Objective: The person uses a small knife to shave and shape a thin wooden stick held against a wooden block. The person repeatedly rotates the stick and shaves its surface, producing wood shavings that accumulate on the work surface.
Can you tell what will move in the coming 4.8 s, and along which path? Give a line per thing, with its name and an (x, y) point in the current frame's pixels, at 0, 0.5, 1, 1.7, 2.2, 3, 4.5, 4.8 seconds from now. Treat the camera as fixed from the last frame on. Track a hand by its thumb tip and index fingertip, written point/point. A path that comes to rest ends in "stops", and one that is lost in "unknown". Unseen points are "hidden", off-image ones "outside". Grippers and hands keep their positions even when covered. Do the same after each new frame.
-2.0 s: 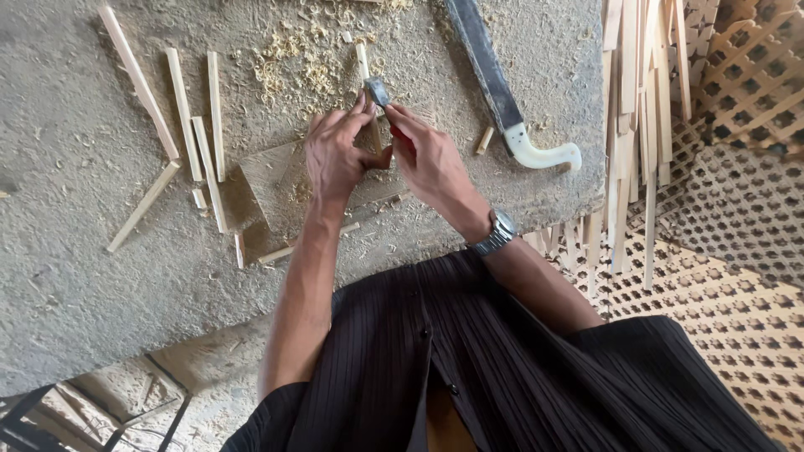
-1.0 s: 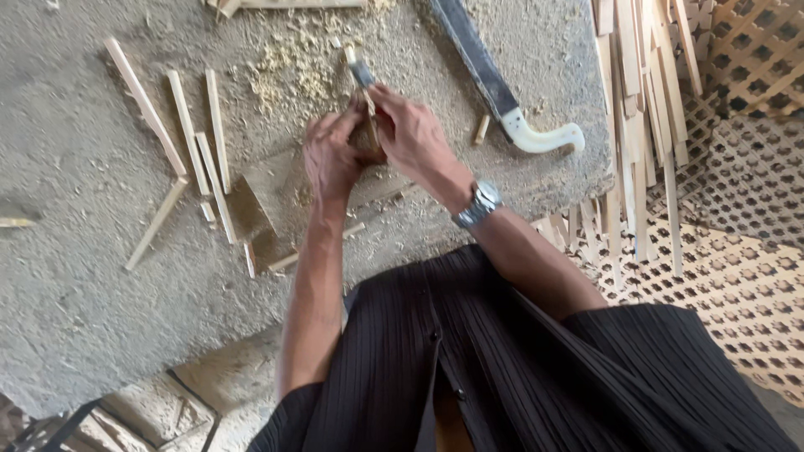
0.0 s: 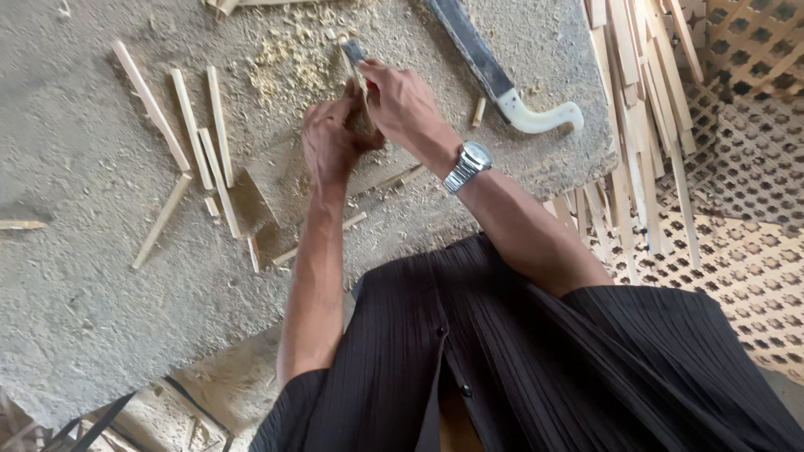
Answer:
small red-handled knife: (367, 77) (367, 80) (388, 98) (393, 131) (389, 126) (395, 128) (397, 124) (402, 133)
left hand: (377, 120)/(359, 95) (370, 118)/(364, 107) (389, 130)/(359, 97) (371, 118)/(356, 105) (384, 123)/(356, 102) (388, 129)/(363, 112) stops
right hand: (370, 83)/(357, 72) (372, 85)/(363, 79) (383, 135)/(372, 75) (398, 150)/(389, 124) (395, 144)/(387, 122) (404, 148)/(395, 121) (399, 144)/(385, 117) (403, 150)/(389, 125)

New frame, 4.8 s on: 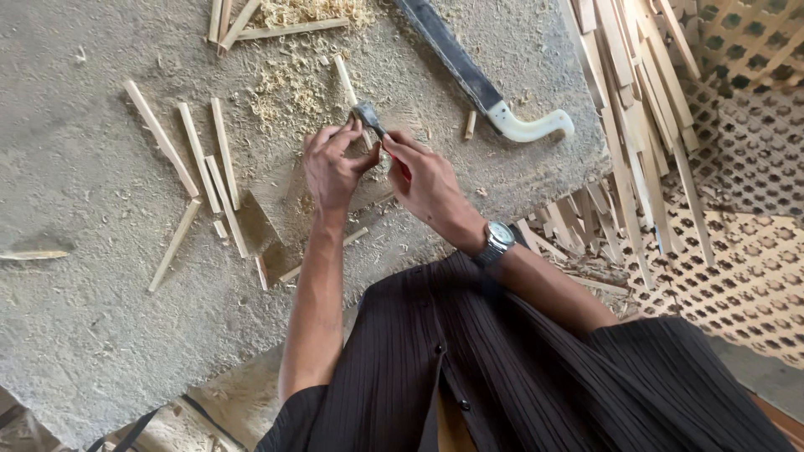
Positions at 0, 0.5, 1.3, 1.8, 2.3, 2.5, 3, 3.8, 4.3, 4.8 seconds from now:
small red-handled knife: (392, 151) (386, 141) (383, 137) (384, 151) (384, 149) (385, 153) (379, 138) (370, 123) (372, 124) (371, 131)
right hand: (394, 166)/(380, 144) (392, 155)/(378, 135) (384, 151)/(371, 130) (391, 170)/(373, 149) (386, 166)/(371, 144) (385, 172)/(369, 148) (381, 155)/(367, 135) (371, 141)/(359, 119) (373, 144)/(360, 124) (374, 151)/(361, 133)

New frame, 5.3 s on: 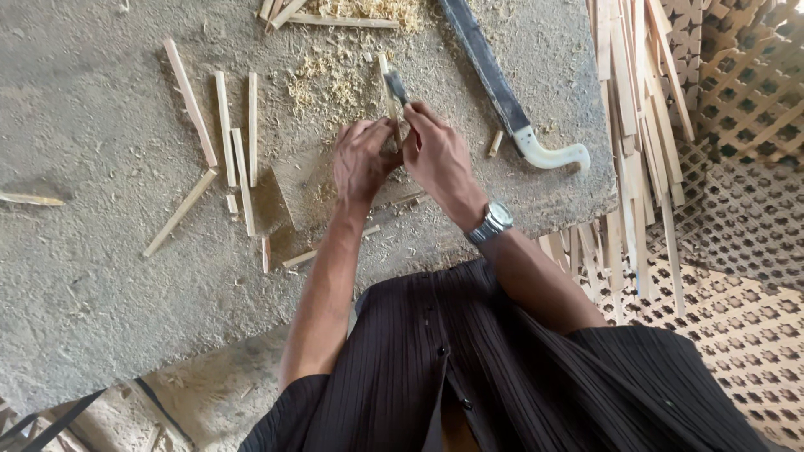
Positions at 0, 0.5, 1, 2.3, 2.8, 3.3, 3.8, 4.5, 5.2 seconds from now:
small red-handled knife: (410, 117) (407, 102) (404, 100) (474, 190) (455, 168) (448, 161) (442, 145) stops
thin wooden stick: (389, 98) (388, 97) (389, 97) (406, 110) (402, 116) (399, 111) (392, 96) stops
left hand: (409, 149)/(393, 135) (409, 152)/(395, 133) (406, 152)/(395, 131) (410, 158)/(412, 156) (421, 159)/(416, 146) (413, 149)/(407, 148) (409, 139)/(405, 140) stops
right hand: (410, 135)/(399, 112) (406, 124)/(394, 100) (406, 122)/(391, 101) (483, 213)/(478, 185) (460, 183)/(450, 153) (455, 175)/(443, 149) (449, 161)/(436, 135) stops

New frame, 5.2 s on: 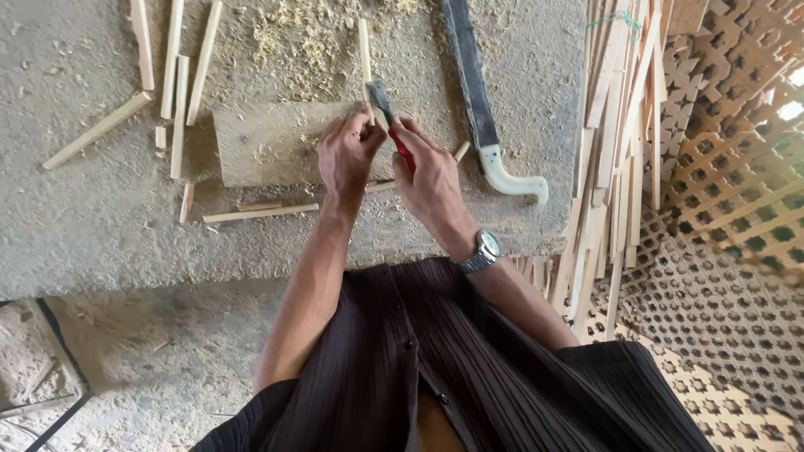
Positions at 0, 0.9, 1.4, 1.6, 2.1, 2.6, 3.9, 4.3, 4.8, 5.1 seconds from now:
small red-handled knife: (397, 136) (393, 131) (391, 134) (390, 132) (393, 135) (388, 122) (388, 125) (387, 126) (384, 112) (383, 107)
right hand: (398, 160)/(390, 129) (394, 151)/(387, 121) (395, 159)/(388, 125) (392, 154)/(385, 121) (393, 155)/(385, 123) (391, 145)/(385, 112) (390, 145)/(381, 112) (389, 151)/(377, 114) (383, 135)/(377, 101) (386, 134)/(379, 100)

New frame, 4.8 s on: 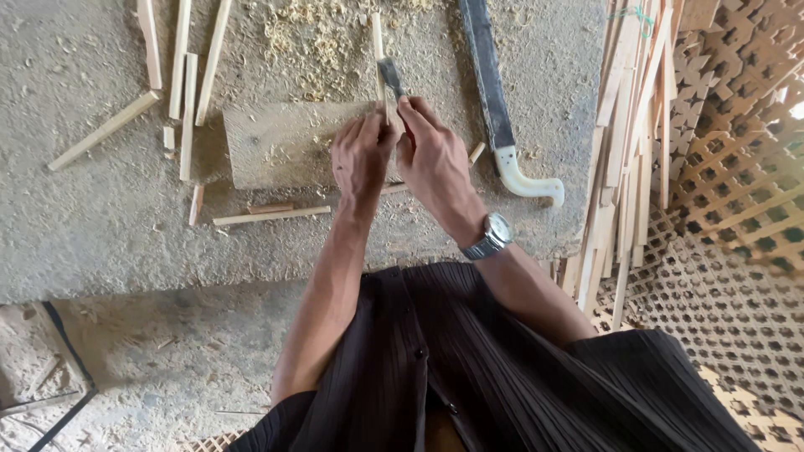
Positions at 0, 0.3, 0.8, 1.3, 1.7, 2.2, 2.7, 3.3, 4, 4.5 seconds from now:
small red-handled knife: (403, 114) (402, 109) (400, 118) (393, 82) (393, 76) (395, 77) (396, 83) (393, 75) stops
right hand: (402, 138)/(396, 103) (404, 137)/(398, 102) (402, 145)/(392, 110) (394, 105)/(389, 74) (392, 97)/(388, 67) (392, 98)/(387, 70) (398, 108)/(393, 77) (393, 98)/(390, 68) (385, 88)/(385, 59) (387, 101)/(382, 69)

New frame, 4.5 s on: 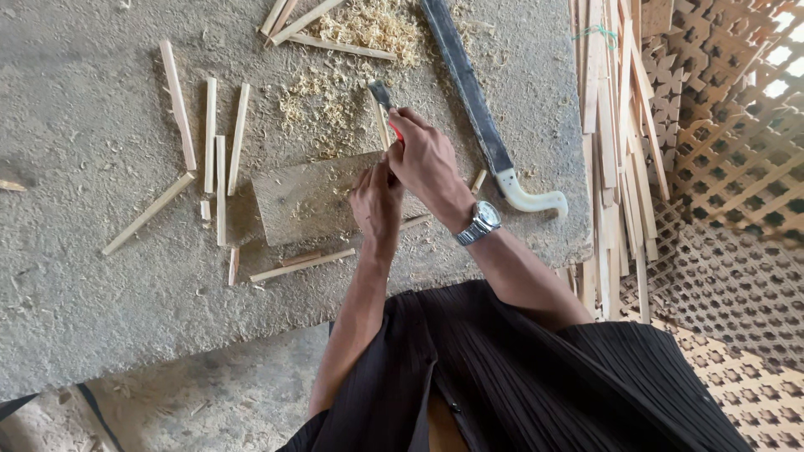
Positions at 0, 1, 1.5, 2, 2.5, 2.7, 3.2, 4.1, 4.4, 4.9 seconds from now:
small red-handled knife: (394, 124) (419, 164) (422, 181) (421, 180) (420, 179) (420, 178) (419, 177) (396, 182) (397, 178) (391, 166)
thin wooden stick: (382, 123) (383, 122) (384, 125) (385, 147) (380, 143) (389, 157) (379, 166) (371, 161) stops
left hand: (393, 164)/(395, 178) (394, 167)/(396, 175) (399, 168)/(394, 171) (390, 193)/(389, 188) (415, 214)/(382, 157) (418, 204)/(384, 141) (383, 176)/(378, 161) (378, 162)/(367, 167) stops
right hand: (395, 149)/(386, 124) (420, 185)/(409, 154) (422, 206)/(414, 167) (418, 207)/(412, 169) (417, 210)/(413, 165) (426, 211)/(416, 164) (425, 208)/(415, 162) (400, 201)/(387, 168) (398, 189)/(385, 169) (383, 185)/(380, 179)

